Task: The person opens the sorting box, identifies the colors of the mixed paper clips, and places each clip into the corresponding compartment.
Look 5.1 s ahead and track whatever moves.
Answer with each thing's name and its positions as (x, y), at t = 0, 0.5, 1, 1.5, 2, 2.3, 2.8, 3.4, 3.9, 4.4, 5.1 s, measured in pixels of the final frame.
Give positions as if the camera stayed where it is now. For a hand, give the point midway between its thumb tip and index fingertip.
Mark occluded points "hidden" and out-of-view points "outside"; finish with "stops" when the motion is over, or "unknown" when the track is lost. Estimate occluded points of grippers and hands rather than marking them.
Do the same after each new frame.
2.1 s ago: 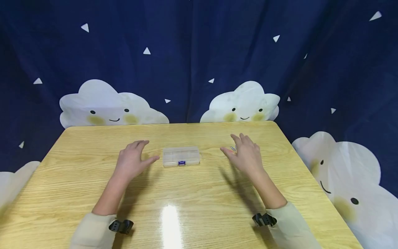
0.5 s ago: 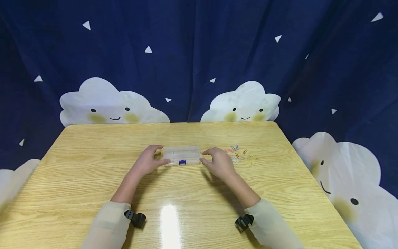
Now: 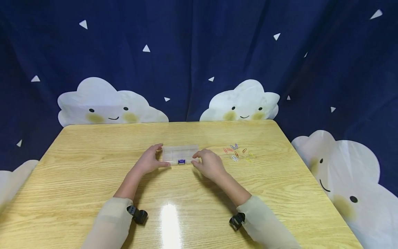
right hand: (194, 160) (189, 161) (186, 161) (183, 162) (183, 160) (183, 161) (183, 161) (183, 162) (183, 164) (183, 168) (192, 160)

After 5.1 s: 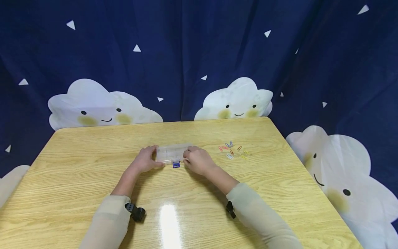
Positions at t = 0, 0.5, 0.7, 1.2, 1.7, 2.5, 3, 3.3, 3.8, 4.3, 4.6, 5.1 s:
right hand: (187, 159) (192, 157) (192, 156) (191, 156) (192, 153) (192, 141) (193, 135) (194, 137) (194, 142) (201, 140) (213, 138) (231, 143)

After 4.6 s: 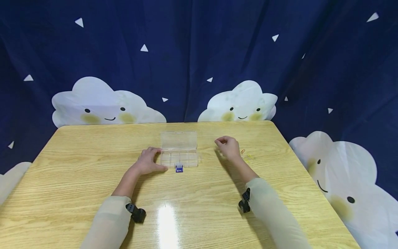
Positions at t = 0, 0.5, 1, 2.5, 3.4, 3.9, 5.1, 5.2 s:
yellow paper clip: (252, 157) (252, 157) (252, 157) (245, 154) (227, 150) (220, 150) (196, 154) (193, 154)
right hand: (217, 141) (235, 146) (249, 152) (246, 150) (229, 149) (221, 149) (197, 153) (196, 154)

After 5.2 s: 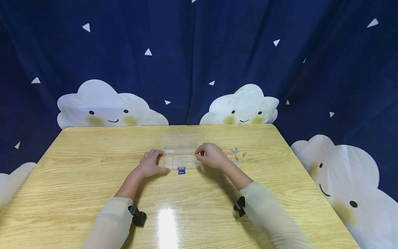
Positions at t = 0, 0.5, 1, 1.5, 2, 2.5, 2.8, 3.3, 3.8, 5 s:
yellow paper clip: (195, 156) (184, 158) (175, 160) (168, 162) stops
right hand: (198, 156) (187, 157) (178, 160) (171, 161) (176, 159) (188, 155) (193, 155) (203, 152) (214, 152) (242, 158)

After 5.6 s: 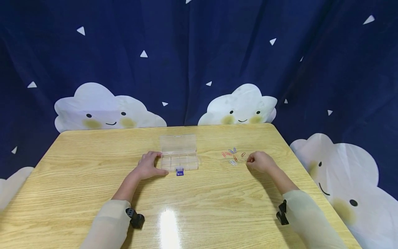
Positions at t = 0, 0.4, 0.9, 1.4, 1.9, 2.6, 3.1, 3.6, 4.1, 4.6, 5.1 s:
yellow paper clip: (248, 162) (247, 162) (247, 162) (242, 159) (235, 158) (225, 158) (218, 158) (210, 158) (201, 158) (191, 160) (181, 162)
right hand: (249, 163) (249, 164) (250, 163) (245, 161) (238, 159) (228, 159) (221, 157) (213, 157) (204, 157) (194, 159) (184, 161)

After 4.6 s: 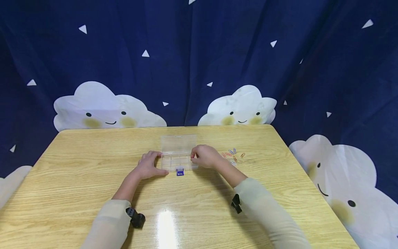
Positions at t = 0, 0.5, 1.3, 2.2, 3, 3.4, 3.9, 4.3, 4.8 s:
yellow paper clip: (192, 160) (182, 162) (167, 163) stops
right hand: (194, 159) (185, 161) (170, 162) (173, 162) (189, 155) (195, 154) (202, 154) (208, 155) (216, 155)

